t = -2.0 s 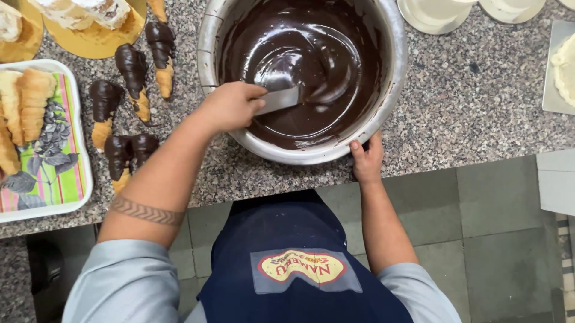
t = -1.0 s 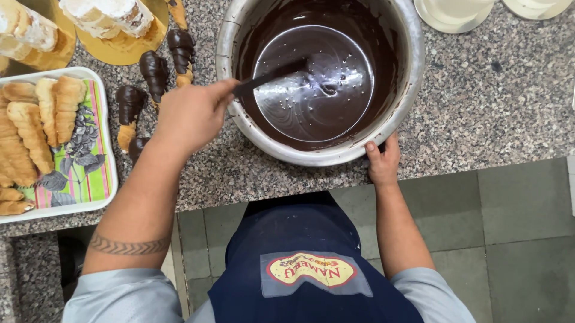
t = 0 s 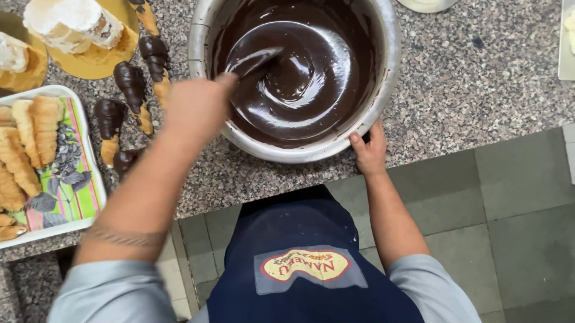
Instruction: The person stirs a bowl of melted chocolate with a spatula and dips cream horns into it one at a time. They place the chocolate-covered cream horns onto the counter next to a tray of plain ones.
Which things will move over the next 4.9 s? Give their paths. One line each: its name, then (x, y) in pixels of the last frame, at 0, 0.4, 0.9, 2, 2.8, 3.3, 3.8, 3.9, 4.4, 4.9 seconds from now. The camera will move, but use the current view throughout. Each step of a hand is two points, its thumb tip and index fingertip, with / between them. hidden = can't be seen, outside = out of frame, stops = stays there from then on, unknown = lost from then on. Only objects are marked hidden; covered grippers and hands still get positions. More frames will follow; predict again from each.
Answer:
long metal spatula: (246, 68) (256, 61) (282, 105) (273, 45) (256, 95) (241, 55) (271, 68) (274, 102) (247, 98) (245, 67)
left hand: (222, 95)/(236, 81) (226, 89)/(233, 77) (270, 117)/(284, 101) (257, 67)/(262, 41) (227, 104)/(242, 100) (224, 80)/(228, 71) (260, 92)/(270, 76) (260, 111)/(270, 99) (226, 106)/(236, 100) (230, 85)/(237, 73)

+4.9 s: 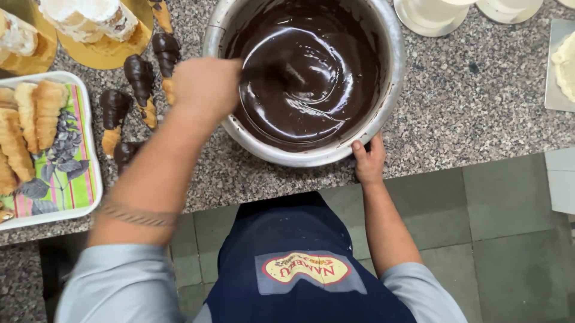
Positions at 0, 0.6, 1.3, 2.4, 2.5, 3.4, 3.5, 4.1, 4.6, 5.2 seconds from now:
long metal spatula: (252, 70) (290, 84) (270, 56) (299, 128) (311, 139) (292, 51) (317, 57) (342, 65) (287, 109) (283, 86)
left hand: (235, 86)/(243, 75) (281, 105)/(294, 92) (255, 72)/(255, 67) (278, 138)/(280, 131) (222, 120)/(224, 116) (252, 145)/(246, 129) (253, 146)/(247, 129) (252, 146)/(247, 130) (253, 145)/(251, 132) (253, 146)/(251, 134)
right hand: (355, 141)/(363, 123) (357, 140)/(364, 123) (357, 139)/(364, 122) (309, 136)/(308, 122) (319, 146)/(312, 131) (305, 77)/(293, 60) (334, 77)/(325, 59) (353, 84)/(344, 67) (308, 118)/(297, 104) (305, 100)/(292, 87)

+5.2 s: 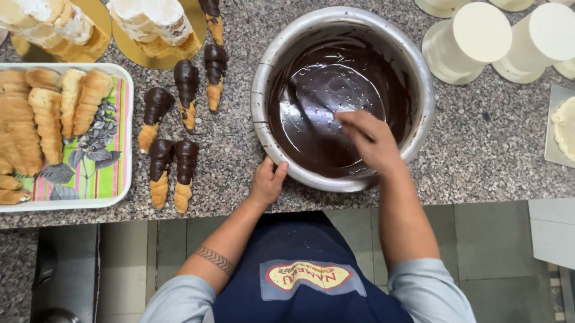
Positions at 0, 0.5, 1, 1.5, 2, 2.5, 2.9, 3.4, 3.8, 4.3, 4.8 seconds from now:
long metal spatula: (331, 112) (384, 78) (357, 150) (347, 141) (349, 136) (332, 122) (358, 164) (342, 167) (343, 163) (358, 157) (330, 144)
right hand: (349, 128)/(340, 115) (385, 96)/(385, 84) (385, 159)/(372, 150) (371, 152)/(359, 139) (369, 148)/(357, 137) (361, 139)/(352, 127) (394, 179)/(373, 170) (378, 181)/(351, 173) (370, 172)/(348, 167) (376, 171)/(362, 155) (346, 167)/(332, 154)

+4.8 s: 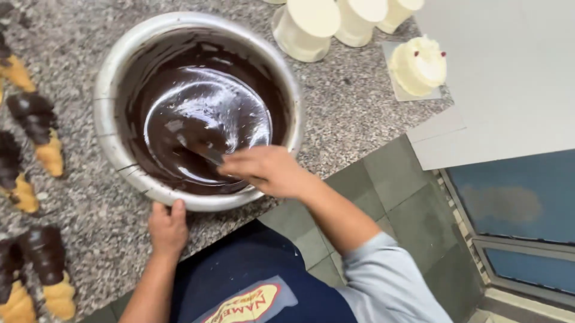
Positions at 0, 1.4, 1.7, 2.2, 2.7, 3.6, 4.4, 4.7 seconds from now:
long metal spatula: (216, 159) (241, 118) (237, 97) (223, 131) (242, 85) (208, 115) (235, 156) (263, 167)
left hand: (180, 200)/(170, 191) (182, 193)/(171, 178) (183, 194)/(175, 183) (183, 194)/(174, 183) (185, 194)/(176, 183) stops
right hand: (242, 174)/(222, 168) (254, 128)/(241, 117) (251, 110)/(242, 98) (244, 137)/(231, 128) (248, 100)/(243, 88) (230, 121)/(222, 112) (261, 160)/(243, 155) (281, 178)/(266, 177)

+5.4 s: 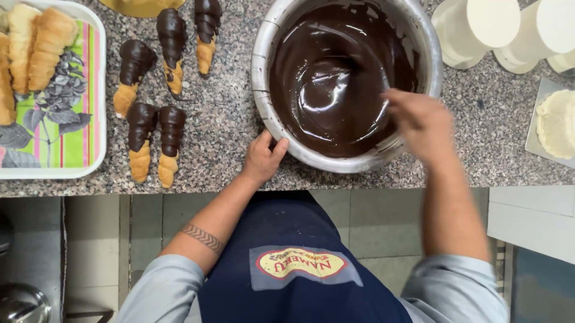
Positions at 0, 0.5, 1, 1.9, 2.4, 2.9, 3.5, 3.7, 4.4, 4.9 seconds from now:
long metal spatula: (381, 90) (381, 98) (399, 134) (420, 81) (385, 123) (365, 146) (340, 105) (417, 110) (437, 85) (498, 73)
left hand: (286, 140)/(281, 126) (285, 141)/(280, 130) (282, 144)/(277, 130) (278, 141)/(274, 127) (282, 140)/(278, 127) (282, 140)/(278, 128) (280, 143)/(276, 131) (279, 143)/(275, 132) (280, 122)/(280, 108) (277, 120)/(278, 106)
right hand: (395, 107)/(388, 95) (400, 110)/(397, 99) (424, 135)/(411, 125) (443, 101)/(431, 87) (390, 154)/(379, 139) (371, 161)/(358, 147) (359, 127)/(345, 112) (438, 111)/(430, 99) (503, 122)/(496, 105) outside/(574, 132)

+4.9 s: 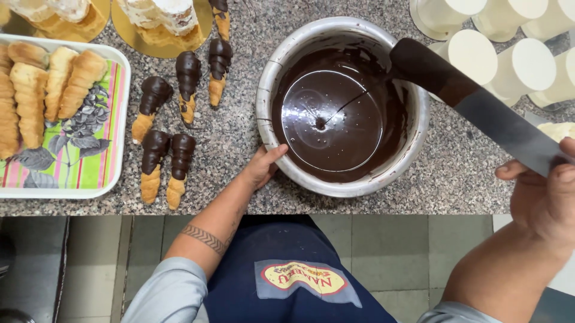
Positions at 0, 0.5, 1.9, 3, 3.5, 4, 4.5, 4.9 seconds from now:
long metal spatula: (481, 108) (463, 120) (367, 133) (388, 138) (348, 160) (386, 165) stops
left hand: (284, 147)/(285, 135) (282, 147)/(281, 134) (281, 146)/(280, 137) (273, 150)/(277, 144) (267, 160)/(279, 157) (245, 251)/(252, 235) (171, 213)/(159, 205) (185, 193)/(165, 190)
right hand: (563, 178)/(553, 159) (539, 160)/(520, 152) (383, 150)/(379, 138) (421, 144)/(417, 134) (383, 195)/(369, 186) (357, 211)/(352, 204) (219, 179)/(216, 171) (215, 181)/(210, 172)

